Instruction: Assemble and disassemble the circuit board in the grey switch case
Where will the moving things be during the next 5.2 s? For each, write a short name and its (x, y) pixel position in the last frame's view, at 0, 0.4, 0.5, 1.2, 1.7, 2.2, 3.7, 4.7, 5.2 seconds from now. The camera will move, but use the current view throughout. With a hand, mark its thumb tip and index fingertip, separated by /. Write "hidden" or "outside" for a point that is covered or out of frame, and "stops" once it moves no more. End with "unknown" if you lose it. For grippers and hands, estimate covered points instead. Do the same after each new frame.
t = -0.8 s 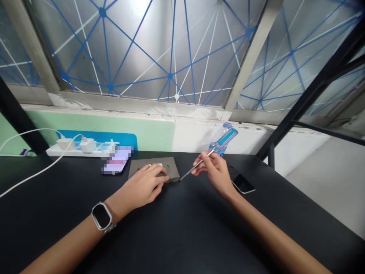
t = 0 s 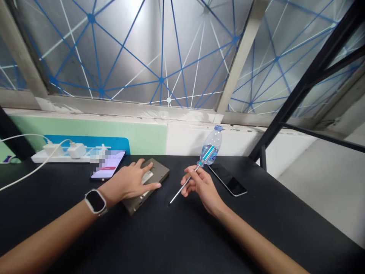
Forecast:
blue-handled screwdriver: (195, 170) (193, 171) (193, 170) (161, 137) (163, 140) stops
grey switch case with green circuit board: (145, 185) (142, 196) stops
left hand: (156, 183)/(152, 165) (152, 175)/(164, 172) (151, 174)/(164, 175) (147, 173)/(160, 170) stops
right hand: (189, 168)/(187, 171) (184, 172)/(186, 171) (184, 171)/(186, 170) (154, 144)/(155, 144) (156, 146)/(157, 149) (153, 149)/(154, 148) (152, 154)/(158, 154) (151, 155)/(155, 154) (152, 155)/(153, 152)

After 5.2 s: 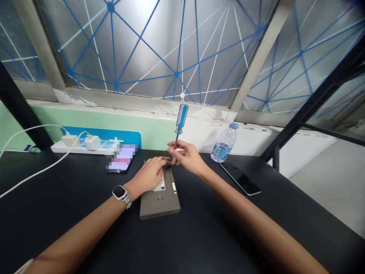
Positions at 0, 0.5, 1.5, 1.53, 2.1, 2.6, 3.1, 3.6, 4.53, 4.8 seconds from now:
blue-handled screwdriver: (177, 135) (179, 136) (177, 134) (177, 134) (178, 135) (176, 134) (201, 142) (201, 164) (193, 167) (199, 165)
small screw: hidden hidden hidden hidden hidden hidden (168, 161) (168, 171) (166, 171) (159, 172)
left hand: (160, 168)/(172, 166) (160, 168)/(171, 167) (159, 169)/(172, 165) (159, 169)/(172, 166) (159, 169)/(172, 166) (160, 168)/(172, 165) (161, 168)/(166, 164) (164, 174)/(165, 174) (162, 174)/(166, 174) (150, 165)/(151, 167)
right hand: (169, 150)/(169, 147) (169, 150)/(166, 151) (170, 150)/(173, 151) (170, 150)/(173, 151) (169, 150)/(174, 152) (170, 150)/(170, 153) (186, 148)/(188, 149) (188, 166)/(193, 165) (187, 166)/(187, 167) (191, 162)/(193, 165)

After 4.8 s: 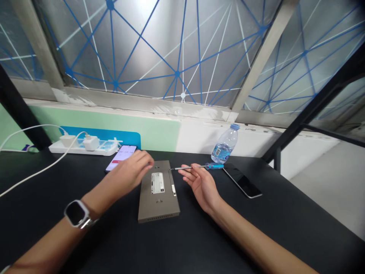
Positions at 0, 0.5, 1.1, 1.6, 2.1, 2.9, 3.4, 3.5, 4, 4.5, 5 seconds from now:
blue-handled screwdriver: (199, 167) (200, 165) (194, 172) (199, 177) (198, 166) stops
grey switch case with green circuit board: (158, 190) (158, 190) (168, 189) (168, 190) (170, 177) (171, 192) (170, 192) (167, 192) (173, 195) (169, 199) (169, 200)
grey metal case cover: hidden hidden hidden hidden hidden (176, 188) (178, 186) (179, 185) (199, 144) (162, 153) (165, 156)
small screw: (158, 174) (145, 176) (131, 178) stops
left hand: (149, 166)/(151, 169) (128, 172)/(128, 177) (168, 181)/(166, 165) (163, 180)/(153, 162) (162, 174)/(150, 147) (167, 176)/(170, 169) (169, 175)/(169, 168) (169, 175)/(169, 169) (169, 180)/(167, 173) (157, 186)/(153, 163) (164, 176)/(167, 170)
right hand: (192, 164)/(193, 166) (188, 165)/(189, 169) (194, 174)/(202, 182) (187, 177)/(191, 171) (181, 181)/(184, 153) (190, 171)/(187, 161) (185, 173)/(183, 178) (187, 171)/(185, 176) (194, 152)/(196, 146) (168, 159)/(164, 156) (187, 157)/(189, 153)

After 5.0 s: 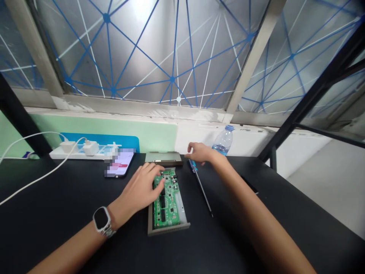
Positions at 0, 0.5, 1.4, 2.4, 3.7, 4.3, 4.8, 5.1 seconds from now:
blue-handled screwdriver: (199, 181) (196, 179) (170, 144) (167, 146) stops
grey switch case with green circuit board: (167, 201) (165, 203) (163, 208) stops
left hand: (162, 178)/(164, 172) (169, 169)/(174, 169) (161, 174)/(170, 169) (161, 173)/(169, 169) (169, 167)/(174, 167) (169, 166)/(173, 169) (169, 167)/(173, 168) (169, 166)/(174, 163)
right hand: (185, 158)/(186, 155) (186, 174)/(191, 177) (171, 141)/(175, 131) (169, 143)/(174, 134) (166, 140)/(171, 144) (166, 142)/(169, 144) (165, 140)/(179, 146) (166, 140)/(176, 145)

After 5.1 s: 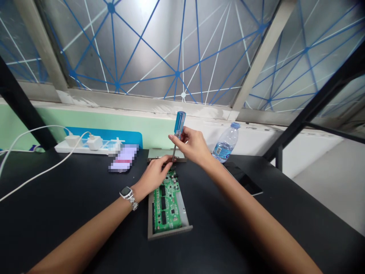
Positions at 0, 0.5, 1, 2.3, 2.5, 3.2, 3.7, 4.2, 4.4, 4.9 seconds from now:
right hand: (170, 136)/(180, 142) (173, 138)/(176, 141) (170, 148)/(176, 149) (172, 148)/(175, 149) (173, 148)/(171, 149) (169, 150)/(175, 152) (172, 150)/(169, 151) (167, 150)/(170, 153) (169, 151)/(175, 151) (168, 151)/(167, 152)

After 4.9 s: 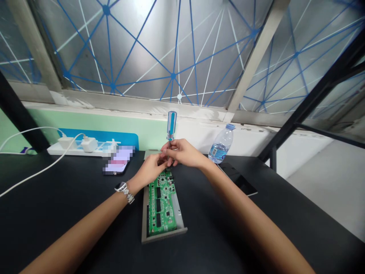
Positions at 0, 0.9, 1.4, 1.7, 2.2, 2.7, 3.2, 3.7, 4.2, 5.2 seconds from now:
blue-handled screwdriver: (170, 141) (168, 140) (198, 147) (196, 164) (195, 168) (192, 167) (194, 169) (194, 171) (192, 173) (195, 172)
small screw: hidden hidden (169, 169) (165, 178) (164, 179) (162, 178) (162, 179) (162, 182) (158, 176) hidden
left hand: (171, 162)/(172, 164) (168, 161)/(168, 161) (153, 171)/(156, 170) (154, 181)/(157, 181) (155, 181)/(157, 185) (155, 181)/(157, 183) (154, 183)/(156, 185) (154, 185)/(157, 187) (152, 177)/(155, 180) (129, 175)/(129, 181)
right hand: (163, 152)/(163, 153) (167, 154)/(168, 157) (181, 154)/(189, 155) (181, 168)/(191, 167) (181, 170)/(189, 170) (180, 170)/(186, 169) (180, 169)/(185, 174) (180, 168)/(187, 179) (178, 171)/(182, 175) (179, 170)/(183, 174)

